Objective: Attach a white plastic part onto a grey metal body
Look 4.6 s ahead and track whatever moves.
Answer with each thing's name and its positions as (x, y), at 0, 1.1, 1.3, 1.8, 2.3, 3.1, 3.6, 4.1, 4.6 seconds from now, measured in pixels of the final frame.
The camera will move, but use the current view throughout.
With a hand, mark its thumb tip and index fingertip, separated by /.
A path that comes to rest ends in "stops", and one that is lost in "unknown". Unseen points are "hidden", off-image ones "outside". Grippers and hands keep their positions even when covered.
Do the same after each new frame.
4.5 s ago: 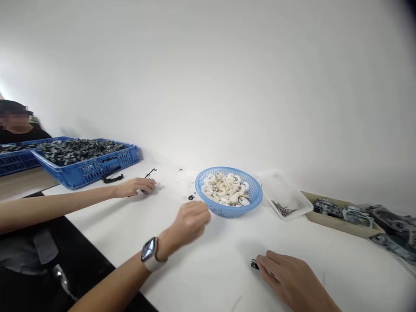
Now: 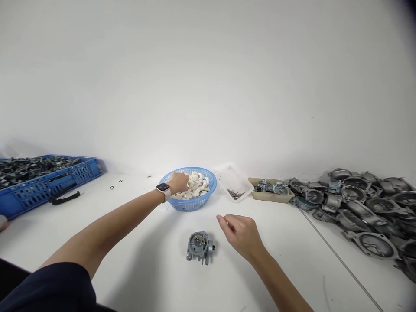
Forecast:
white plastic float: hidden hidden (187, 174) (201, 223) (199, 237) (198, 241) stops
left hand: (187, 187)/(186, 182) (189, 183)/(187, 178) (192, 180)/(190, 178) (200, 216)/(195, 218) (196, 228)/(192, 227) (199, 250)/(203, 238) (200, 253)/(201, 241) (200, 254)/(202, 241) (197, 252)/(203, 240)
right hand: (221, 217)/(233, 234) (220, 218)/(230, 236) (220, 217)/(221, 223) (206, 232)/(204, 214) (206, 245)/(198, 223) (237, 198)/(235, 195) (236, 195)/(237, 192) (237, 192)/(239, 189) (230, 205)/(226, 209)

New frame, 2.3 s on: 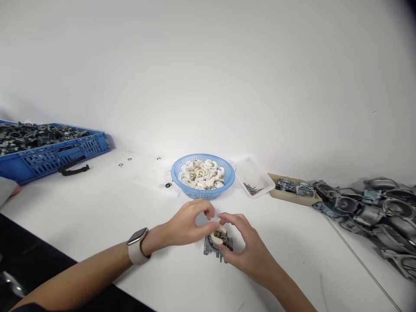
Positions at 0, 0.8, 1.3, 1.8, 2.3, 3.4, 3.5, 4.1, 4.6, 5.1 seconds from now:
thin metal pin: hidden hidden hidden hidden (246, 203) (225, 231) (226, 230) (229, 229) (226, 233) (226, 233)
left hand: (216, 225)/(211, 223) (217, 247)/(222, 235) (218, 250)/(220, 238) (218, 252)/(221, 238) (215, 249)/(222, 237) (217, 247)/(222, 234) (218, 248)/(222, 235) (220, 250)/(221, 235) (216, 246)/(223, 236) (216, 245)/(223, 234)
right hand: (225, 243)/(218, 219) (257, 195)/(254, 191) (251, 190)/(252, 186) (253, 187)/(255, 184) (252, 203)/(245, 206) (226, 227)/(229, 229) (226, 227)/(230, 229) (228, 229)/(230, 228) (227, 242)/(226, 229) (228, 242)/(225, 229)

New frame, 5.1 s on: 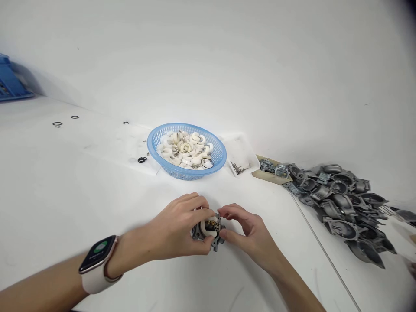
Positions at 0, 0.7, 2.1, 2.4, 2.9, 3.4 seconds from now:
right hand: (222, 229)/(218, 214) (223, 214)/(221, 218) (221, 210)/(220, 216) (221, 213)/(216, 215) (220, 227)/(217, 216) (220, 227)/(216, 220)

